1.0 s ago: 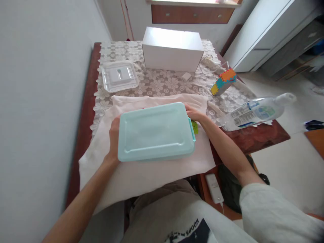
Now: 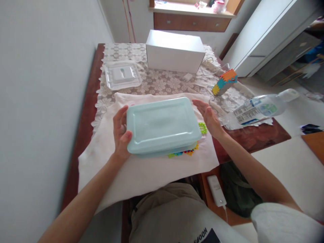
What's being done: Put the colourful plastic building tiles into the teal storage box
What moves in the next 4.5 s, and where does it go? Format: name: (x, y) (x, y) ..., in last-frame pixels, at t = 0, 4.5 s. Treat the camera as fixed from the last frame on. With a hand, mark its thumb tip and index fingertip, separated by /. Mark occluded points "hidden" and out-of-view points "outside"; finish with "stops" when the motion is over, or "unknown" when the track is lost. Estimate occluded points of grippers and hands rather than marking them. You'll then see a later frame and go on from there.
teal storage box: (163, 126) (141, 107)
left hand: (132, 133)/(126, 108) (145, 144)/(105, 109)
right hand: (206, 110)/(191, 101) (174, 144)/(157, 145)

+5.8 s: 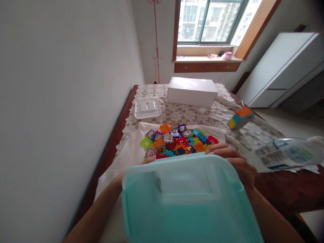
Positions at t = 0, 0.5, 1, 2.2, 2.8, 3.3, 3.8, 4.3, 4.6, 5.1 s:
teal storage box: hidden (179, 215) (182, 205) (192, 197) stops
blue triangular tile: hidden hidden hidden (207, 149) (183, 201) stops
red square window tile: hidden hidden hidden hidden hidden (216, 145) (215, 170) (197, 204) stops
bunch of green, orange, red and blue tiles: hidden hidden hidden hidden hidden hidden hidden hidden (225, 157) (231, 161)
right hand: (240, 190)/(218, 167) (203, 158)/(195, 173) (189, 149)/(186, 140) (213, 146)/(205, 140) (210, 148)/(207, 134) (211, 144)/(214, 143) (232, 146)/(220, 138) (223, 170)/(216, 153) (223, 167)/(217, 150) (224, 166)/(222, 156)

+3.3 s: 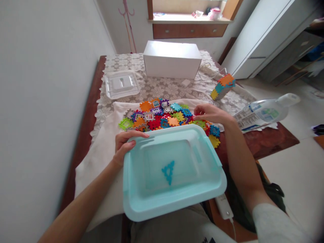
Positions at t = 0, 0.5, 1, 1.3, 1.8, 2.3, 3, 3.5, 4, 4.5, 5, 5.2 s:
red square window tile: (197, 117) (195, 141) (178, 174) stops
bunch of green, orange, red and blue tiles: hidden hidden hidden (206, 127) (211, 131) (210, 127) (222, 108) (157, 160) (158, 169) stops
right hand: (193, 118)/(196, 116) (211, 115)/(200, 110) (204, 139)/(198, 125) (204, 137)/(199, 122) (205, 136)/(203, 128) (204, 129)/(205, 125) (216, 105)/(219, 111) (189, 156)/(175, 136) (210, 142)/(203, 136) (196, 132)/(189, 121) (195, 129)/(190, 118) (195, 129)/(190, 119)

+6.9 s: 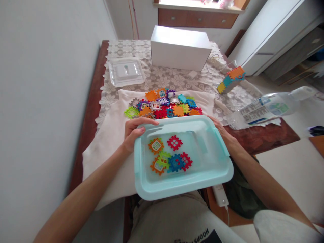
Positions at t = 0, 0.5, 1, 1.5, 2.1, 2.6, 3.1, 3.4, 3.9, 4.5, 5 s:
bunch of tiles with yellow squares: hidden hidden hidden (212, 120) hidden hidden hidden hidden (232, 108) (177, 142) (177, 142)
right hand: (199, 130)/(197, 132) (202, 130)/(198, 130) (202, 128)/(196, 125) (212, 125)/(203, 117) (203, 129)/(197, 126) (204, 127)/(198, 126) (206, 126)/(202, 124) (206, 126)/(206, 126) (218, 117)/(231, 107) (222, 107)/(207, 103) (193, 118)/(188, 111)

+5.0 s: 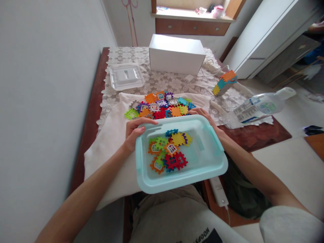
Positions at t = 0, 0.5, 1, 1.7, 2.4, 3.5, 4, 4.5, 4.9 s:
bunch of blue and turquoise tiles: (188, 104) (186, 105) (187, 111) (188, 110) (192, 109) (190, 147) stops
bunch of purple and green tiles: hidden hidden hidden hidden hidden (191, 109) (188, 111) (205, 101) (186, 137)
right hand: (191, 119)/(186, 113) (183, 112)/(178, 100) (180, 115)/(179, 108) (182, 111)/(182, 109) (191, 111)/(184, 107) (188, 107)/(183, 105) (183, 114)/(181, 109) (205, 100)/(203, 93) (210, 106)/(192, 109)

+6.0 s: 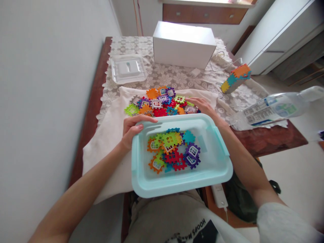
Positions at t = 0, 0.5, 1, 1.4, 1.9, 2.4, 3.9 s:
bunch of grey and green window tiles: (190, 109) (191, 110) (192, 107) (194, 106) (196, 105) (197, 105) (186, 144)
right hand: (188, 113)/(183, 103) (187, 113)/(183, 105) (187, 111)/(187, 107) (191, 109)/(189, 103) (191, 108)/(190, 103) (193, 104)/(188, 101) (184, 116)/(179, 106)

